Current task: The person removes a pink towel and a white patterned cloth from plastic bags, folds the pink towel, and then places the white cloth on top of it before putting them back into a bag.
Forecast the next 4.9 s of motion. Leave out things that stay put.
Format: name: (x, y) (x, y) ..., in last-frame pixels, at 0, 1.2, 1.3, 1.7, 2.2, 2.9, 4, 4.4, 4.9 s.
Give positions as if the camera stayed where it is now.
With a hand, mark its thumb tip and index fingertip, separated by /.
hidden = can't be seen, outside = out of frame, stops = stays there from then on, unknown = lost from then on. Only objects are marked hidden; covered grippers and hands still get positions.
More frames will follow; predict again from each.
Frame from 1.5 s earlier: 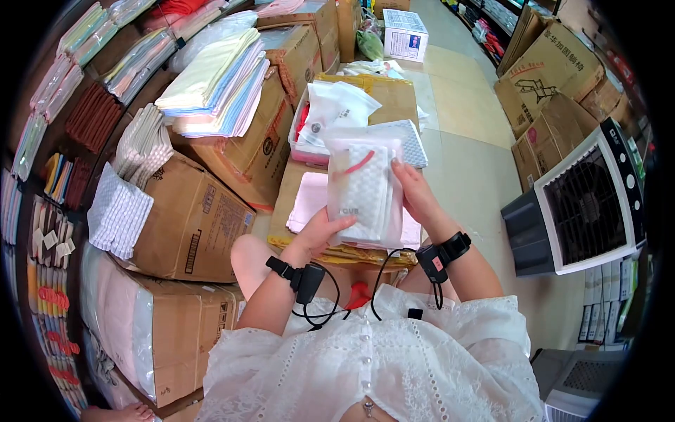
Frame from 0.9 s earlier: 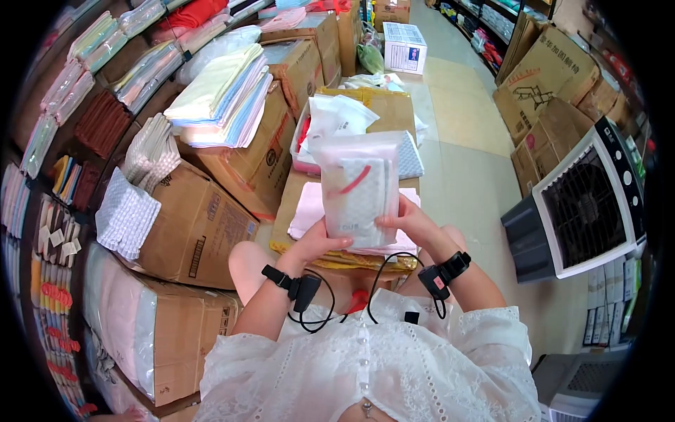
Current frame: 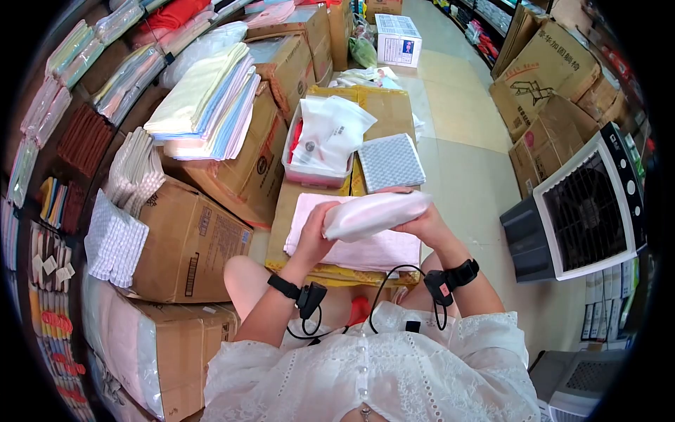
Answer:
frosted plastic bag packed with towels: (377, 214) (376, 202) (379, 201) (375, 203) (375, 188) (385, 170) (378, 144) (368, 143) (358, 152)
left hand: (343, 231)/(341, 205) (311, 210)/(338, 204) (313, 211)/(345, 203) (347, 216)/(350, 204) (352, 204)/(352, 193) (341, 191)/(352, 185) (337, 177)/(346, 171) (349, 143)/(350, 138) (329, 134)/(335, 130)
right hand: (388, 224)/(385, 196) (424, 176)/(420, 172) (422, 180)/(415, 178) (416, 181)/(407, 183) (400, 176)/(388, 178) (405, 167)/(389, 165) (395, 156)/(390, 154) (399, 124)/(392, 122) (370, 175)/(364, 167)

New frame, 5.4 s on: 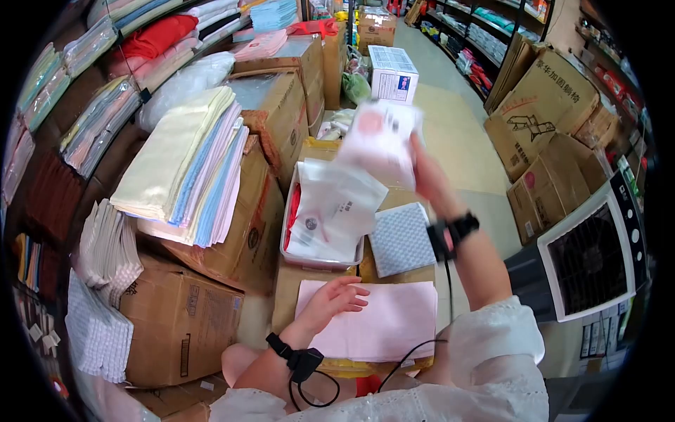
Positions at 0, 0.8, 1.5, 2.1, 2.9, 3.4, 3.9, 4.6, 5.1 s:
pink towel: (367, 321) (364, 313) (367, 309) (384, 317) (387, 315) (369, 313) (372, 317) (366, 321) (367, 321)
left hand: (354, 288)/(360, 277) (317, 293)/(312, 279) (312, 286)/(308, 283) (350, 313)/(341, 305) (379, 305)/(369, 307) (366, 307)/(370, 308) (363, 309)/(362, 305) (356, 343)/(344, 342) (352, 341)/(363, 319)
right hand: (410, 134)/(388, 142) (388, 304)/(387, 285) (427, 297)/(430, 288) (422, 312)/(424, 311) (415, 333)/(421, 316) (360, 341)/(366, 321) (370, 284)/(367, 272) (370, 288)/(372, 280) (369, 295)/(363, 284)

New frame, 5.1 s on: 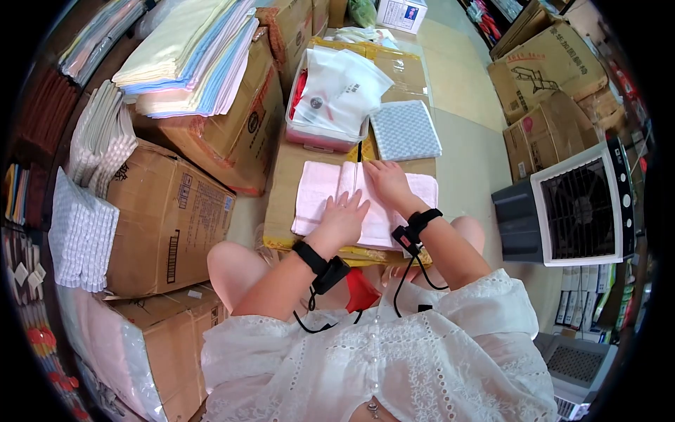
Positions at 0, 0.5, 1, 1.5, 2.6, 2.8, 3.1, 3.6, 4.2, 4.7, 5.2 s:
white patterned cloth with a tag: (405, 130) (405, 129) (404, 129) (430, 107) (466, 82) (466, 80) (478, 84) (542, 99) (567, 160) (525, 155) (465, 204)
white patterned cloth: hidden hidden hidden (406, 134) (406, 134) (406, 134) (417, 151) (445, 177) (431, 150) (422, 113) (413, 126)
left hand: (353, 223)/(365, 200) (352, 222)/(364, 198) (353, 222)/(365, 199) (358, 203)/(360, 199) (370, 199)/(366, 188) (371, 197)/(368, 184) (413, 142)/(406, 103) (482, 152)/(474, 148) (459, 107)/(460, 114) (404, 105)/(400, 107) (348, 230)/(344, 232)
right hand: (372, 175)/(367, 163) (398, 152)/(399, 148) (385, 154)/(391, 147) (457, 106)/(454, 102) (491, 57)/(486, 55) (496, 50)/(489, 48) (528, 49)/(515, 41) (592, 81)/(583, 68) (615, 138)/(608, 126) (560, 130)/(553, 125) (466, 159)/(460, 150)

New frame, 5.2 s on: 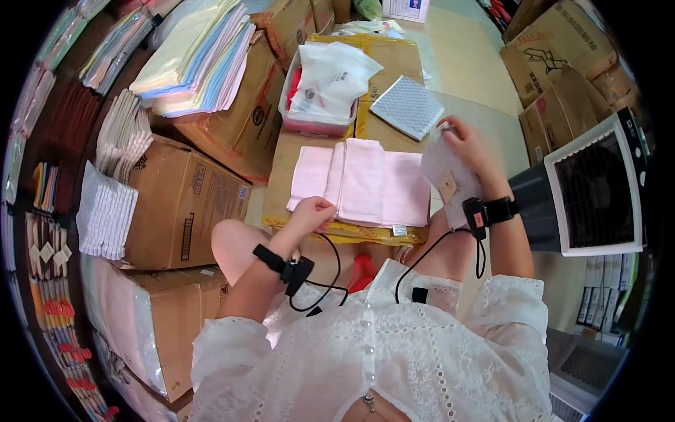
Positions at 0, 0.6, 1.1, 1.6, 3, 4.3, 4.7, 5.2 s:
white patterned cloth with a tag: (451, 177) (404, 187) (407, 180) (401, 185) (417, 186) (430, 140) (405, 143) (412, 137)
left hand: (335, 206)/(333, 209) (352, 200)/(338, 201) (349, 199)/(341, 200) (346, 203)/(335, 208) (382, 200)/(376, 169) (384, 184)/(375, 155) (346, 142)/(351, 138) (355, 145)/(351, 146)
right hand: (447, 130)/(442, 122) (370, 141)/(364, 129) (370, 145)/(374, 144) (359, 145)/(357, 140) (432, 182)/(445, 173) (445, 123)/(449, 119) (413, 108)/(410, 103) (366, 148)/(366, 144)

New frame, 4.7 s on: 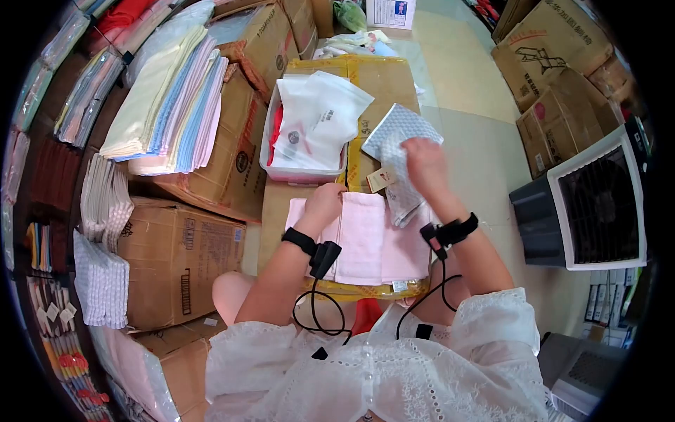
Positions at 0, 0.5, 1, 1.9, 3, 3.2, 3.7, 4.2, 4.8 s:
pink towel: (355, 237) (351, 235) (351, 239) (347, 246) (351, 247) (350, 245) (353, 257) (361, 317) (361, 317)
white patterned cloth with a tag: (402, 179) (409, 170) (409, 170) (409, 170) (409, 170) (409, 170) (405, 173) (413, 152) (390, 203)
left hand: (337, 193)/(343, 187) (347, 195)/(344, 196) (353, 203)/(345, 203) (345, 197)/(339, 192) (340, 199)/(336, 184) (355, 241)/(363, 218) (360, 246)/(364, 222) (368, 209)/(359, 184) (367, 242)/(373, 218)
right hand: (410, 153)/(406, 147) (359, 202)/(360, 196) (354, 205)/(358, 200) (356, 200)/(357, 192) (347, 287)/(341, 257) (344, 291)/(339, 262) (425, 185)/(423, 207) (459, 170)/(451, 157) (444, 218)/(430, 209)

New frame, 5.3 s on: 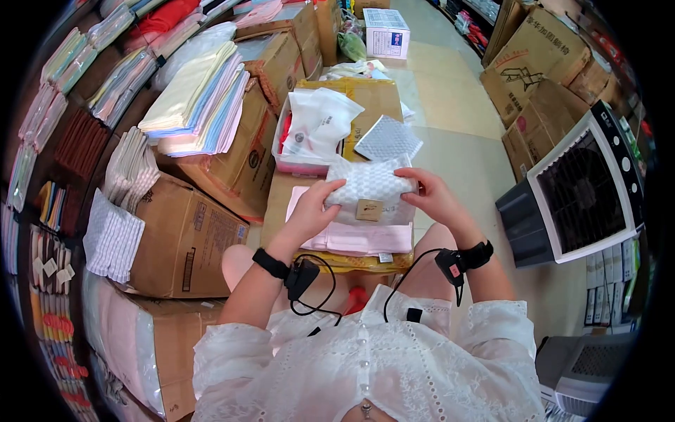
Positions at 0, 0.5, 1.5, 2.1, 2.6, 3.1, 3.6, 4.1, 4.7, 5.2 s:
white patterned cloth with a tag: (370, 192) (366, 203) (373, 189) (381, 197) (376, 211) (386, 199) (388, 194) (379, 198) (363, 219) (367, 235)
left hand: (337, 204)/(343, 177) (336, 184)/(338, 187) (364, 183)/(369, 176) (368, 196)/(369, 175) (361, 193)/(370, 164) (376, 218)/(374, 184) (366, 223)/(371, 207) (337, 182)/(336, 154) (342, 189)/(343, 179) (354, 233)/(359, 232)
right hand: (404, 197)/(397, 175) (398, 194)/(392, 184) (387, 189)/(387, 173) (397, 187)/(394, 170) (390, 193)/(398, 178) (405, 178)/(410, 168) (409, 155)/(407, 150) (402, 188)/(399, 163) (357, 190)/(354, 181) (364, 213)/(363, 216)

